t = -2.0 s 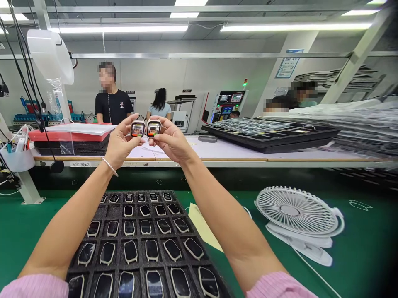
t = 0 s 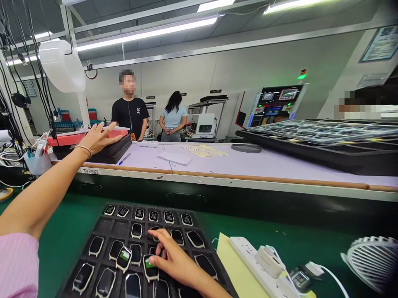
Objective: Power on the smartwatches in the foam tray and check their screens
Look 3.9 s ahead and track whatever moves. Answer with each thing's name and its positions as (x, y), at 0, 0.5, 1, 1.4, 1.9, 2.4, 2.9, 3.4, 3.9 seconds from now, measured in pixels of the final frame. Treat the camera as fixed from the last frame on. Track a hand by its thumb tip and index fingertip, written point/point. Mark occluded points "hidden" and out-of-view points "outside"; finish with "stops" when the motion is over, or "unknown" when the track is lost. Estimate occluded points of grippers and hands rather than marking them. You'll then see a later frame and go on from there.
red foam tray with white sheet: (87, 136) (87, 136) (117, 129) (189, 144) (203, 151) (201, 152) (199, 153) stops
left hand: (108, 139)/(118, 135) (99, 142)/(101, 125) (130, 139)/(134, 136) (184, 168)/(192, 166) (117, 143)/(109, 141) (107, 150)/(107, 152) (103, 148)/(81, 150) stops
right hand: (151, 261)/(144, 233) (154, 257)/(146, 232) (182, 144)/(156, 153) (221, 156)/(222, 146) (225, 158)/(229, 152) (233, 160)/(229, 152) (234, 161)/(230, 154) stops

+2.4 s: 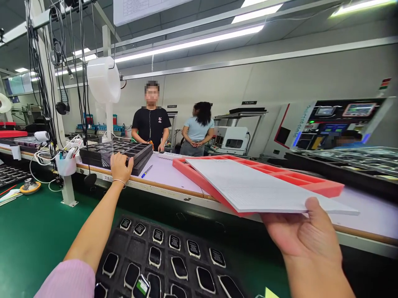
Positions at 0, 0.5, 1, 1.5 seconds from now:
left hand: (130, 159)/(129, 161) (126, 157)/(104, 155) stops

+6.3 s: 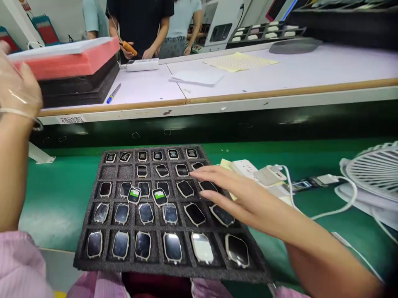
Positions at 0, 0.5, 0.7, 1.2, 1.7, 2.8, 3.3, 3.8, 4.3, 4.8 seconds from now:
silver smartwatch: (134, 195) (132, 196) (132, 179) (139, 176) (139, 179) (141, 178) (125, 172) (103, 164) (139, 173) (141, 175)
silver smartwatch: (160, 197) (158, 198) (156, 181) (156, 174) (155, 177) (156, 178) (185, 171) (248, 156) (159, 172) (158, 174)
right hand: (201, 193)/(185, 176) (159, 210)/(152, 191) (157, 192)/(153, 176) (159, 181)/(155, 166) (157, 181)/(153, 169) (155, 182)/(153, 168) unknown

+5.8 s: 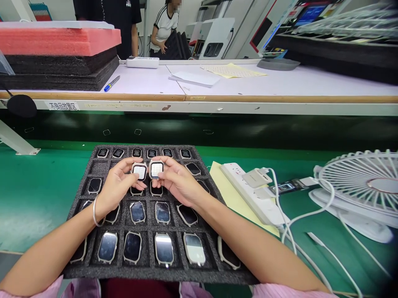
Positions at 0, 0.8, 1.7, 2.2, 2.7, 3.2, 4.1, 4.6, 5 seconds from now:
left hand: (142, 175)/(142, 161) (144, 173)/(140, 160) (142, 167)/(140, 160) (142, 174)/(140, 155) (139, 176)/(139, 155) (142, 174)/(141, 158) (141, 172)/(139, 158) (142, 176)/(138, 154) (141, 167)/(140, 160)
right hand: (157, 175)/(152, 161) (153, 173)/(150, 161) (155, 166)/(153, 163) (152, 178)/(152, 162) (157, 176)/(154, 159) (155, 175)/(153, 160) (154, 171)/(152, 161) (154, 179)/(152, 160) (156, 166)/(154, 163)

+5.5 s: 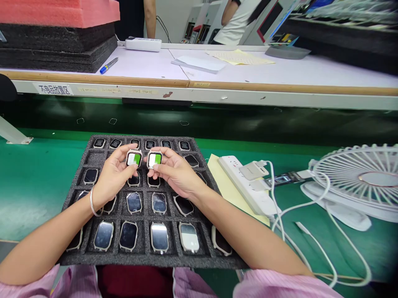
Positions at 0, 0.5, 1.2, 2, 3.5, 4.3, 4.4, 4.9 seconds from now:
silver smartwatch: (134, 159) (132, 159) (134, 157) (136, 159) (130, 162) (93, 159) stops
silver smartwatch: (155, 160) (155, 160) (157, 159) (158, 160) (158, 162) (118, 158) (113, 158) (109, 161)
left hand: (141, 166)/(137, 146) (138, 165)/(136, 146) (138, 163)/(135, 143) (137, 161)/(137, 144) (140, 161)/(136, 152) (95, 164)/(93, 153) (96, 164)/(96, 153) (112, 157)/(114, 149)
right hand: (151, 167)/(152, 151) (153, 161)/(152, 152) (151, 167)/(153, 151) (151, 164)/(154, 152) (156, 156)/(153, 153) (122, 166)/(120, 153) (117, 165)/(116, 153) (145, 144)/(141, 136)

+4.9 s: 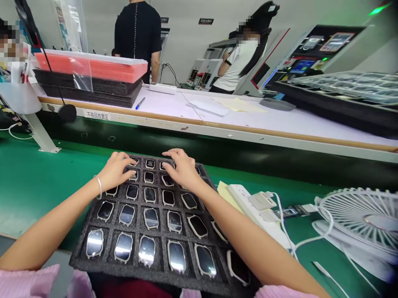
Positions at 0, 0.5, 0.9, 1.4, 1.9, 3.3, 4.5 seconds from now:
silver smartwatch: (149, 177) (153, 176) (153, 166) (152, 167) (152, 167) (156, 169) (156, 170)
silver smartwatch: (168, 180) (169, 177) (172, 173) (168, 172) (170, 171) (175, 172) (177, 172)
left hand: (135, 172)/(136, 166) (155, 179)/(153, 176) (160, 165)/(153, 166) (162, 171)/(156, 164) (160, 170)/(157, 163) (162, 173)/(158, 164) (162, 173)/(159, 165)
right hand: (164, 165)/(160, 158) (164, 180)/(166, 178) (168, 168)/(164, 167) (168, 173)/(162, 166) (170, 175)/(162, 164) (177, 176)/(165, 165) (179, 176)/(166, 167)

